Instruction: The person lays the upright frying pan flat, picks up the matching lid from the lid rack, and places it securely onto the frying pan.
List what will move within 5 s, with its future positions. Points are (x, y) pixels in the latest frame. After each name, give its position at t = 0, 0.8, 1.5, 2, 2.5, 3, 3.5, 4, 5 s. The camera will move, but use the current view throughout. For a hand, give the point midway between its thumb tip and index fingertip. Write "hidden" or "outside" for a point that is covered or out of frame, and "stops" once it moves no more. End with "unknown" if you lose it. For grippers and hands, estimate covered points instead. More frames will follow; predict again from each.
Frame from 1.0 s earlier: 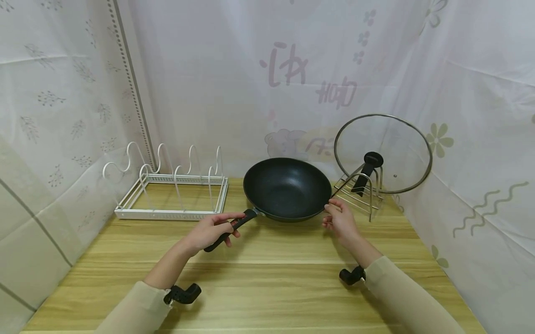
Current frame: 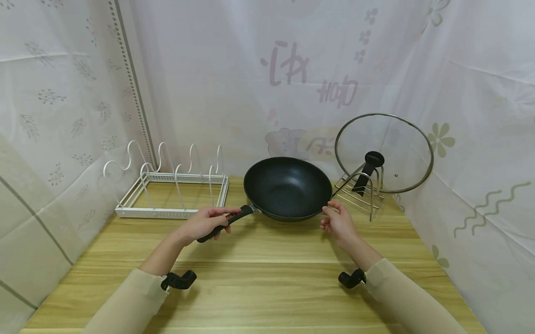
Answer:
right hand: (320, 205) (317, 208) (318, 208) (342, 190) (374, 167) (369, 170) (358, 167) (356, 166) (361, 166)

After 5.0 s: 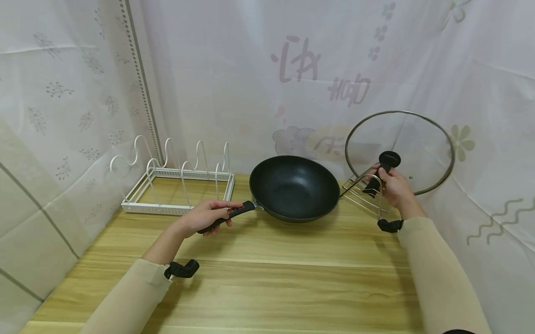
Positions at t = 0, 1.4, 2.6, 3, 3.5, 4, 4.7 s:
glass lid with black handle: (400, 153) (422, 127) (410, 122) (394, 122) (381, 122) (363, 129) (346, 143)
right hand: (371, 167) (388, 146) (383, 132) (376, 132) (369, 133) (355, 136) (339, 145)

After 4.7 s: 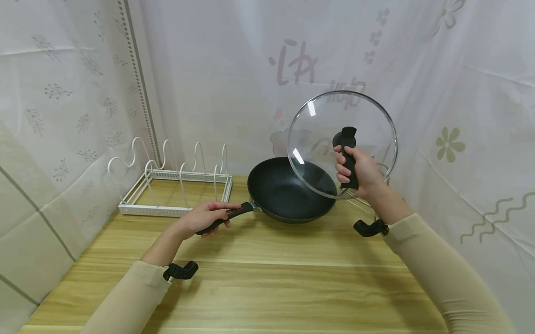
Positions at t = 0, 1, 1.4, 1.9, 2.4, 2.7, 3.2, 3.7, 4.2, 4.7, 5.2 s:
glass lid with black handle: (343, 145) (323, 168) (318, 175) (310, 180) (304, 184) (300, 185) (298, 185) (295, 186) stops
right hand: (335, 147) (317, 162) (311, 167) (304, 170) (297, 171) (293, 170) (289, 170) (286, 171) stops

